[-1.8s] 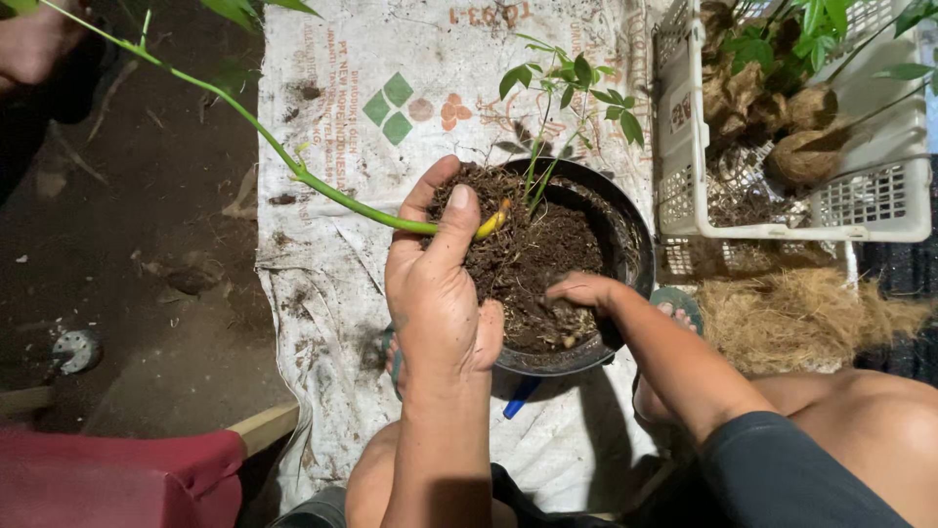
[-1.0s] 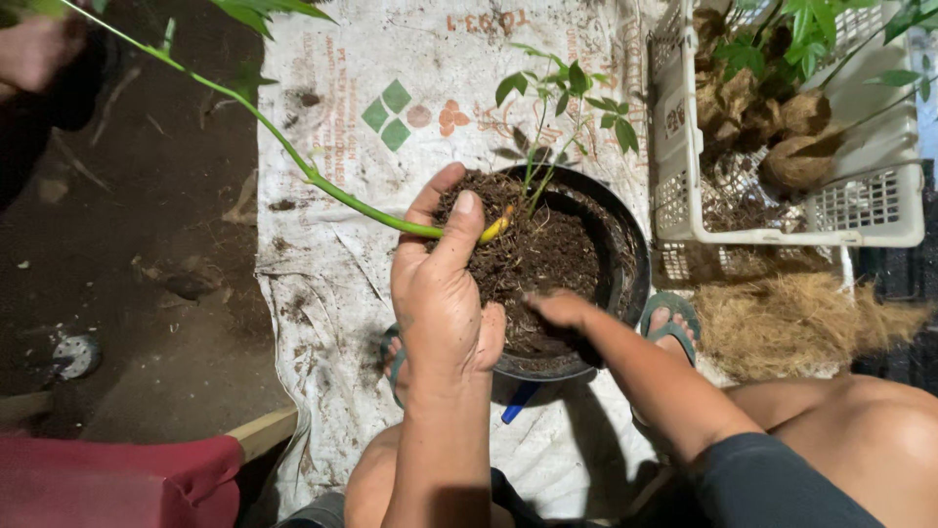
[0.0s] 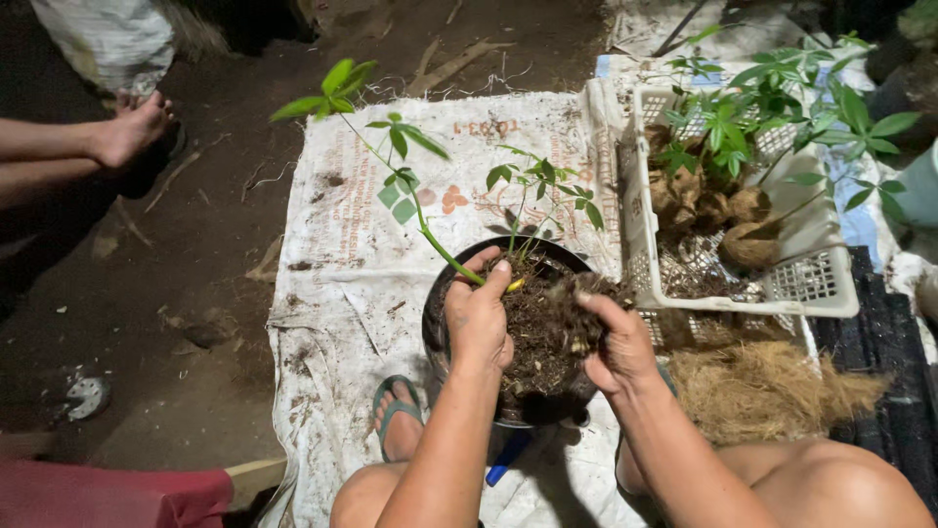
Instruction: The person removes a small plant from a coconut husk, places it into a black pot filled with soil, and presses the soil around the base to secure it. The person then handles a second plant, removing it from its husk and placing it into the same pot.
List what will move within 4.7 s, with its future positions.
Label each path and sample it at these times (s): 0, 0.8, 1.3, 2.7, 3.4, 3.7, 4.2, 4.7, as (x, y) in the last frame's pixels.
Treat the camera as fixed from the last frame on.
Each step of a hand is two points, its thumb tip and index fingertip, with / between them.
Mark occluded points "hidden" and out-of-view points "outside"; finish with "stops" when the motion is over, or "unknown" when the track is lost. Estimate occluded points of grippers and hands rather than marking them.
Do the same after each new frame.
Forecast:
green seedling with soil root ball: (491, 279) (526, 294) (532, 292) (533, 295) (528, 292) (519, 297) (509, 289) (497, 285)
left hand: (507, 261)/(499, 247) (517, 291)/(523, 268) (505, 279)/(536, 261) (521, 274)/(529, 250) (494, 266)/(517, 255) (483, 264)/(503, 253) (471, 260)/(496, 249) (460, 256)/(485, 243)
right hand: (581, 296)/(574, 285) (570, 317)/(556, 278) (551, 303)/(552, 276) (576, 286)/(553, 258) (583, 284)/(580, 243) (591, 276)/(585, 248) (577, 304)/(567, 270) (553, 327)/(563, 316)

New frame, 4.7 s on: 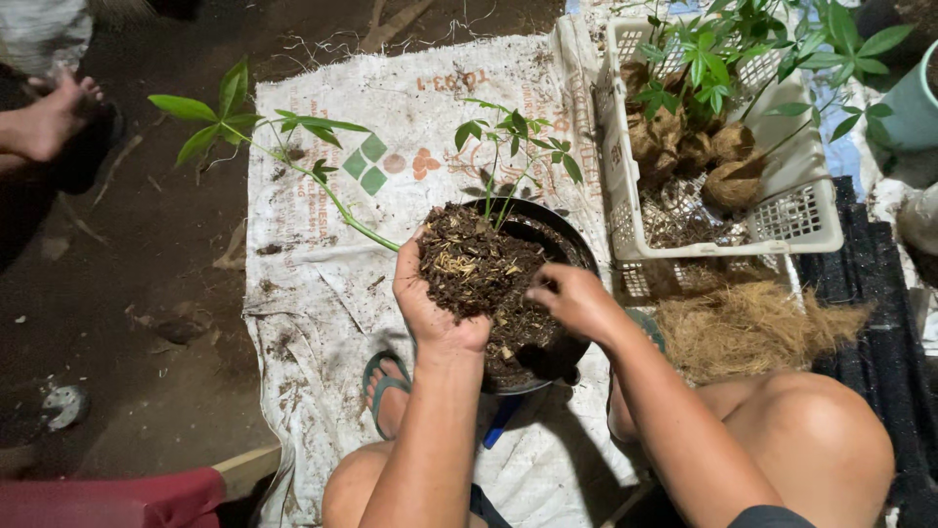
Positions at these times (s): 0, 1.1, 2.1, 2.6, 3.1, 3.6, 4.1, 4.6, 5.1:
green seedling with soil root ball: (462, 261) (492, 267) (498, 253) (510, 265) (506, 268) (502, 262) (523, 255) (491, 257) (484, 253)
left hand: (419, 234)/(443, 217) (459, 235)/(479, 217) (501, 249)/(477, 214) (543, 255)/(507, 207) (526, 251)/(521, 235) (519, 246)/(503, 223) (558, 263)/(510, 209) (516, 240)/(510, 226) (509, 234)/(498, 219)
right hand: (531, 296)/(541, 283) (542, 266)/(527, 221) (517, 246)/(510, 226) (541, 244)/(522, 226) (549, 237)/(528, 218) (546, 252)/(516, 231) (553, 231)/(520, 231) (536, 223)/(512, 205) (524, 219)/(500, 207)

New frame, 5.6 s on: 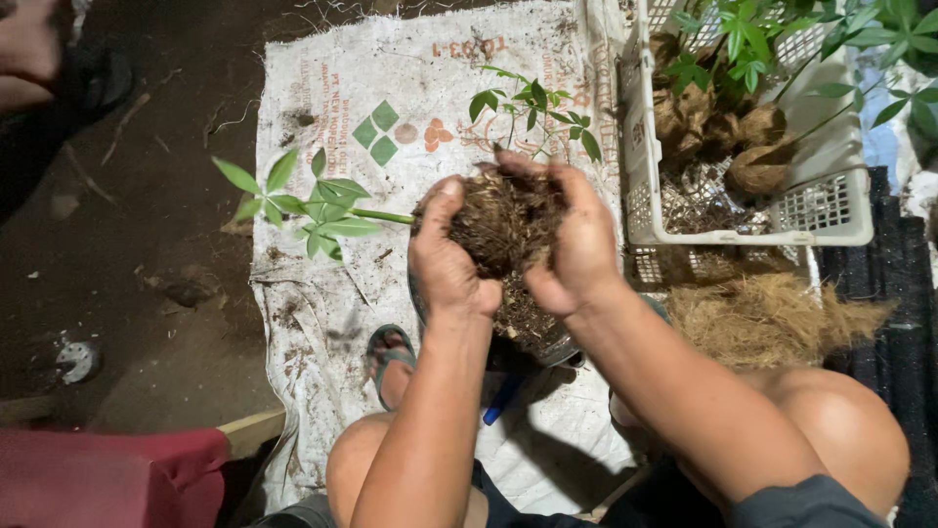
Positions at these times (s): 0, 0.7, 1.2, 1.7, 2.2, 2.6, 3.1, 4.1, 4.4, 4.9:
green seedling with soil root ball: (495, 221) (405, 216) (403, 219) (403, 229) (409, 221) (408, 214) (414, 209) (409, 209) stops
left hand: (449, 189)/(456, 182) (356, 187)/(376, 169) (356, 189)/(376, 174) (356, 199)/(375, 183) (359, 192)/(377, 174) (358, 180)/(380, 165) (361, 176)/(384, 160) (356, 178)/(379, 159) stops
right hand: (561, 170)/(514, 167) (516, 253)/(511, 223) (516, 258)/(517, 237) (520, 271)/(529, 238) (527, 303)/(540, 268) (535, 307)/(520, 283) (518, 267)/(511, 254) (486, 319)/(485, 297) (515, 298)/(518, 281) (498, 308)/(525, 278)

